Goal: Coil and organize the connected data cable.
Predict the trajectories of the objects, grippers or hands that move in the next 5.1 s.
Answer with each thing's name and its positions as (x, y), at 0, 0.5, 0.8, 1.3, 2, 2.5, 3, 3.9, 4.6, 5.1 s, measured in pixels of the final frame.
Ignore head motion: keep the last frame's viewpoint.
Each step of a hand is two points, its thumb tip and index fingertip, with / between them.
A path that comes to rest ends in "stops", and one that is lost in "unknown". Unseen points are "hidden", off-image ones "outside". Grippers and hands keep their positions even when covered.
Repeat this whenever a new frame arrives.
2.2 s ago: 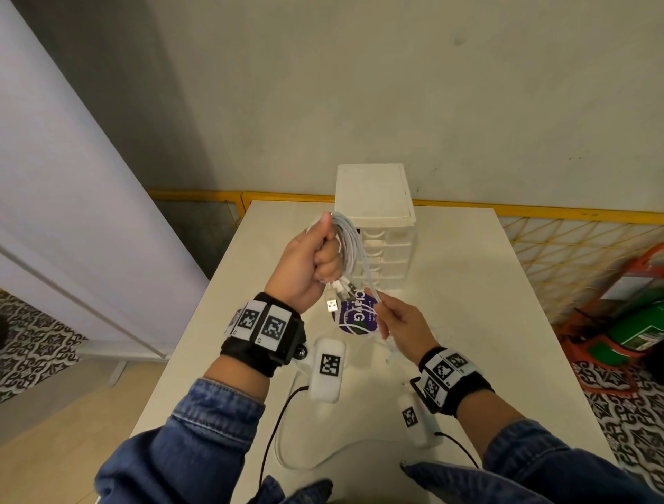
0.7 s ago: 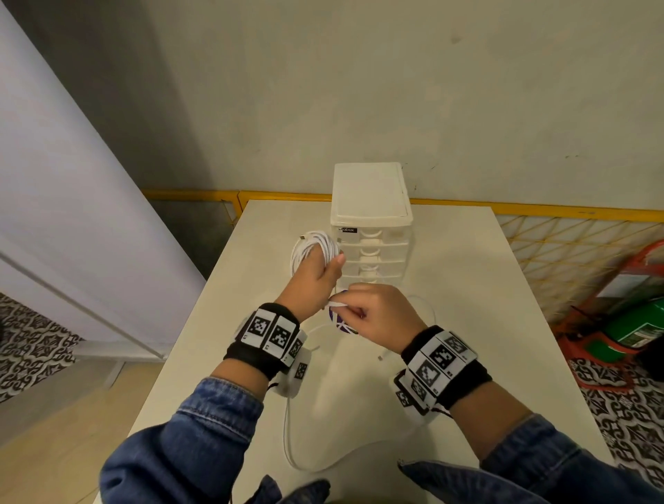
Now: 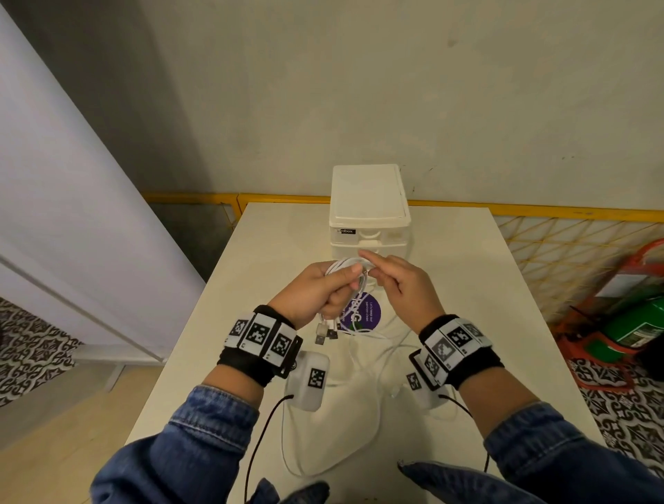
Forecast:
white data cable: (349, 281) (348, 268) (349, 265) (299, 254) (336, 272) (309, 259) (307, 249) (348, 285) (341, 289) (341, 260)
left hand: (360, 266)/(353, 287) (338, 241)/(345, 266) (339, 240)/(343, 265) (281, 223)/(290, 244) (319, 237)/(325, 262) (288, 216)/(309, 226) (340, 251)/(326, 269) (362, 277)/(356, 297) (360, 283)/(334, 312) (309, 220)/(327, 244)
right hand: (375, 270)/(361, 248) (382, 269)/(377, 251) (383, 267)/(374, 258) (372, 285)/(364, 279) (403, 269)/(399, 263) (340, 317)/(333, 310) (331, 316)/(325, 314) (352, 300)/(348, 274) (351, 286)/(343, 275) (374, 287)/(372, 299)

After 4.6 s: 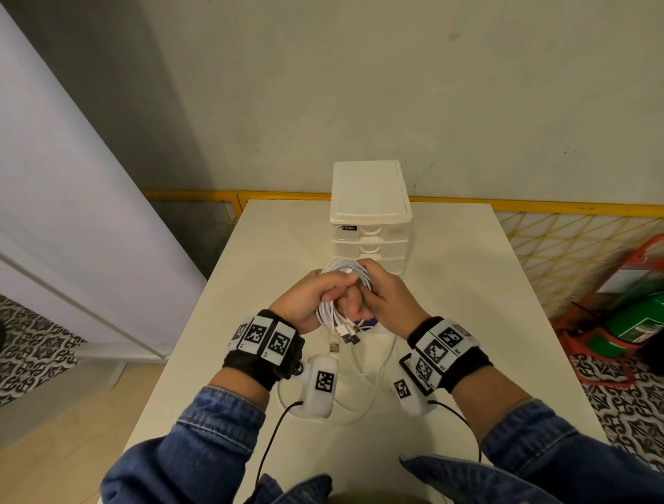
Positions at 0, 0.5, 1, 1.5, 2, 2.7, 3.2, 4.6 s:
white data cable: (342, 286) (342, 256) (310, 254) (309, 251) (339, 294) (349, 287) (347, 267) (332, 276)
left hand: (361, 279)/(336, 309) (310, 216)/(329, 240) (293, 216)/(315, 226) (342, 254)/(334, 279) (360, 284)/(346, 318) (362, 276)/(354, 304) (333, 231)/(355, 266) (349, 256)/(344, 298)
right hand: (353, 283)/(345, 271) (375, 284)/(374, 296) (346, 316)/(334, 298) (329, 326)/(321, 317) (349, 304)/(355, 297) (371, 276)/(362, 277) (370, 293)/(356, 274) (351, 283)/(350, 282)

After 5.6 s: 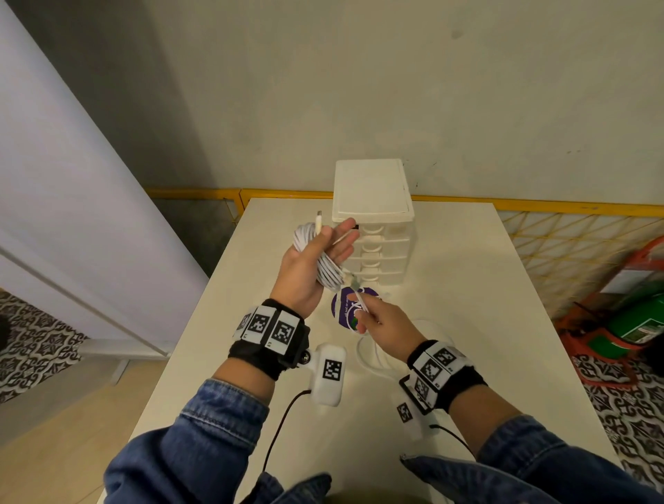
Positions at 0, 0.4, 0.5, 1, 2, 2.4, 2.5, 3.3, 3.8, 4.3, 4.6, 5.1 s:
white data cable: (323, 260) (290, 253) (284, 249) (332, 292) (361, 290) (334, 259) (329, 248) (333, 274) (353, 288) (344, 272) (330, 261) (304, 226)
left hand: (329, 230)/(345, 226) (295, 225)/(308, 229) (305, 231)/(315, 240) (350, 259)/(348, 306) (364, 256)/(361, 288) (332, 222)/(343, 237) (321, 211)/(333, 222) (351, 251)/(351, 300) (365, 266)/(362, 307) (333, 231)/(349, 274) (311, 226)/(342, 251) (289, 199)/(317, 206)
right hand: (359, 311)/(348, 296) (341, 315)/(333, 312) (331, 314)/(335, 326) (344, 277)/(345, 269) (372, 274)/(358, 267) (359, 293)/(347, 298) (357, 297)/(343, 287) (350, 288)/(345, 288) (384, 268)/(371, 264) (390, 272)/(376, 256) (386, 284)/(376, 266) (359, 336)/(342, 325)

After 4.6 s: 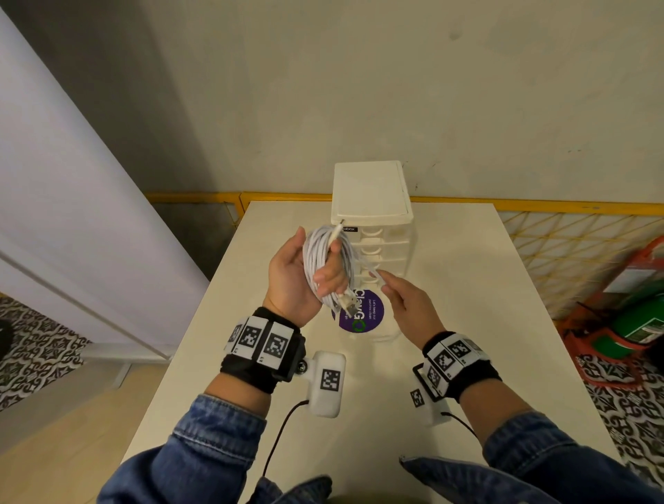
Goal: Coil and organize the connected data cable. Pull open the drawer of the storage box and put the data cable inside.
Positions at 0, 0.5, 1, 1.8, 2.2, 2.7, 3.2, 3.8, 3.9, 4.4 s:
white data cable: (329, 265) (303, 230) (302, 261) (358, 289) (355, 299) (370, 301) (352, 302) (361, 292) (369, 286) (431, 243)
translucent plastic drawer: (373, 267) (373, 267) (373, 267) hidden hidden hidden hidden hidden hidden (378, 246)
left hand: (308, 230)/(340, 255) (286, 203)/(315, 210) (332, 257)/(326, 288) (374, 300)/(344, 314) (368, 286)/(361, 296) (366, 261)/(376, 263) (358, 267)/(358, 265) (368, 260)/(357, 262) (374, 254)/(366, 259) (363, 257)/(366, 261)
right hand: (385, 286)/(375, 269) (359, 339)/(342, 328) (360, 308)/(344, 311) (378, 254)/(343, 268) (362, 261)/(354, 267) (379, 257)/(370, 260) (364, 262)/(357, 265) (373, 246)/(357, 258) (381, 242)/(368, 252) (414, 210)/(412, 193)

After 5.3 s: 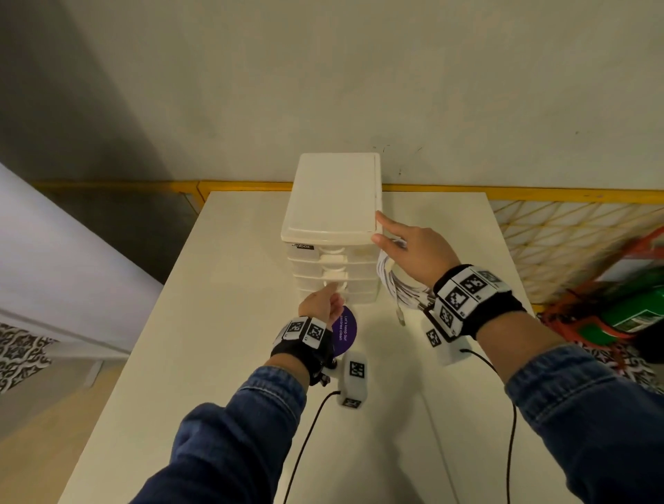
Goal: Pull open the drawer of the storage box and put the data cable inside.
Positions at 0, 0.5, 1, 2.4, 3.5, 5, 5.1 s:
white data cable: (400, 281) (394, 307) (385, 319) (301, 308) (320, 306) (301, 312) (301, 312)
translucent plastic drawer: (335, 286) (336, 301) (333, 318) stops
left hand: (341, 285)/(339, 291) (339, 324)/(337, 331) (334, 354)/(336, 359) (330, 287)/(325, 277) (321, 293)/(318, 289) (306, 219)/(295, 214) (307, 220)/(296, 212)
right hand: (376, 235)/(378, 211) (377, 235)/(379, 212) (376, 234)/(379, 212) (349, 261)/(331, 282) (350, 319)/(347, 288) (347, 360)/(362, 323) (345, 355)/(363, 322)

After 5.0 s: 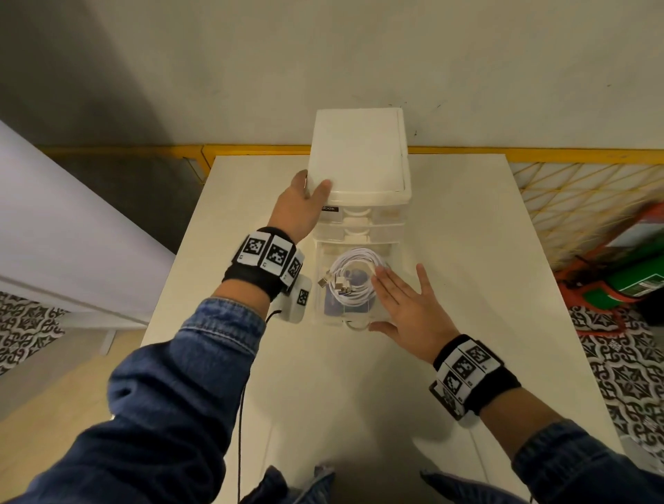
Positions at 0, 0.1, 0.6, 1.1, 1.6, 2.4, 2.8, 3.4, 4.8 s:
translucent plastic drawer: (356, 285) (356, 284) (354, 270) (354, 264) (358, 256) (358, 251) stops
right hand: (370, 323)/(383, 287) (369, 318)/(384, 287) (365, 295)/(370, 253) (370, 287)/(380, 264) (365, 264)/(410, 221) (359, 251)/(388, 229) (364, 245)/(404, 240) (368, 258)/(377, 256) (367, 248)/(391, 231)

